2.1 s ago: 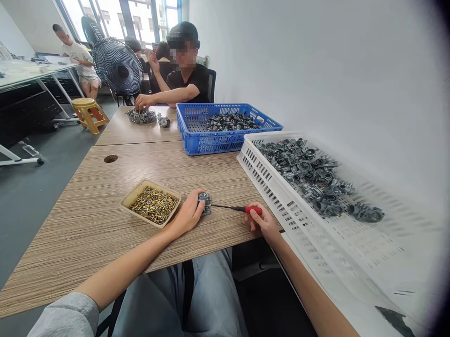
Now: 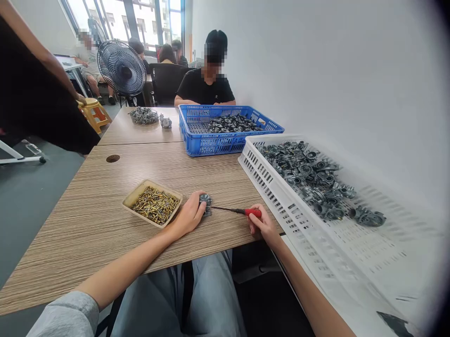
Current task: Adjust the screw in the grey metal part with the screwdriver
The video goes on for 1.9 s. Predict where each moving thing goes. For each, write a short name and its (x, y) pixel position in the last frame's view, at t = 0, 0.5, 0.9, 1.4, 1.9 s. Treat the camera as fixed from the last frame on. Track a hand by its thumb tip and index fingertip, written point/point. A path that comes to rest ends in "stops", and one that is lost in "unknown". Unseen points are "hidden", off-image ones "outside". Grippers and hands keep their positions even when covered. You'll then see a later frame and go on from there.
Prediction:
red-handled screwdriver: (240, 212) (239, 212) (239, 209) (241, 208) (242, 198)
right hand: (249, 213)/(251, 212) (248, 209)/(249, 219) (251, 208)/(252, 217) (252, 208)/(252, 216) (251, 198)/(250, 206)

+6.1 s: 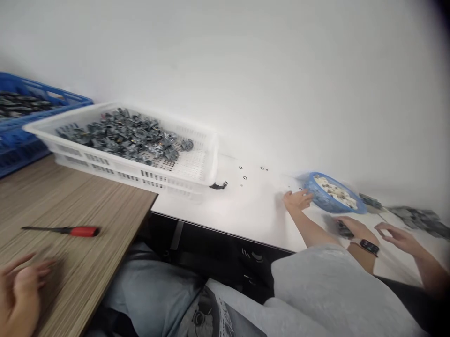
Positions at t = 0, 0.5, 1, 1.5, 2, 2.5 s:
grey metal part: hidden hidden hidden (148, 127) (41, 254) (41, 268)
right hand: (290, 188)/(303, 186) (170, 145)/(172, 140) unknown

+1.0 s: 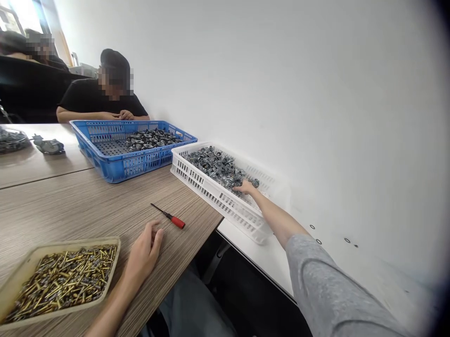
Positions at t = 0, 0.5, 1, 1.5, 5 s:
grey metal part: hidden (237, 163) (167, 222) (162, 230) (161, 231)
left hand: (162, 229)/(161, 224) (160, 231)/(160, 224) (165, 244)/(155, 217) (160, 244)/(162, 223) (163, 235)/(160, 221)

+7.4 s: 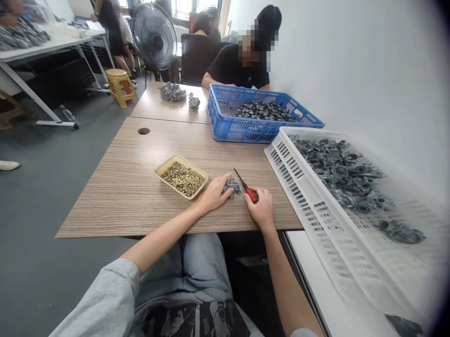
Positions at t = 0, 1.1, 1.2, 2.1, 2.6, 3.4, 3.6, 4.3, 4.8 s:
left hand: (233, 188)/(233, 173) (188, 183)/(191, 185) (188, 184)/(192, 186) (180, 174)/(185, 175) (175, 176)/(182, 179) (194, 173)/(196, 173) (196, 174)/(200, 175) (191, 176)/(194, 178) (190, 177)/(193, 180)
right hand: (246, 193)/(248, 190) (256, 192)/(253, 189) (257, 192)/(253, 189) (260, 191)/(258, 189) stops

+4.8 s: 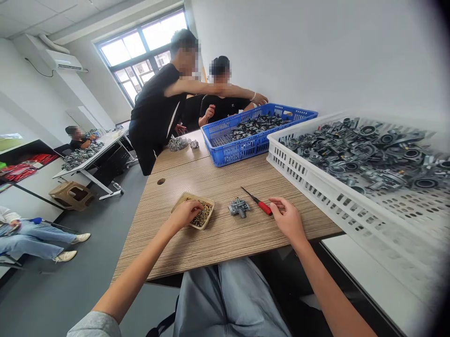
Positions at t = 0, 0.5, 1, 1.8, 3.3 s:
left hand: (200, 209)/(204, 211) (199, 211)/(200, 214) (240, 209)/(238, 208) (241, 210)/(239, 209) (238, 205)/(238, 206)

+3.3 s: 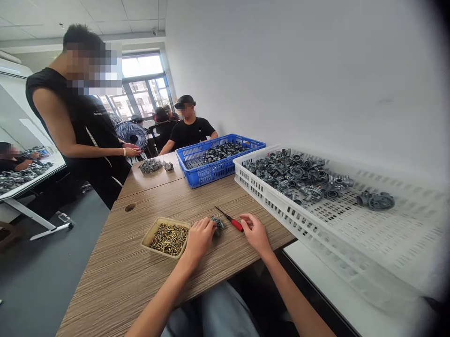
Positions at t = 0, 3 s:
grey metal part: (217, 225) (207, 225)
left hand: (214, 227)/(214, 228) (224, 246)/(223, 239)

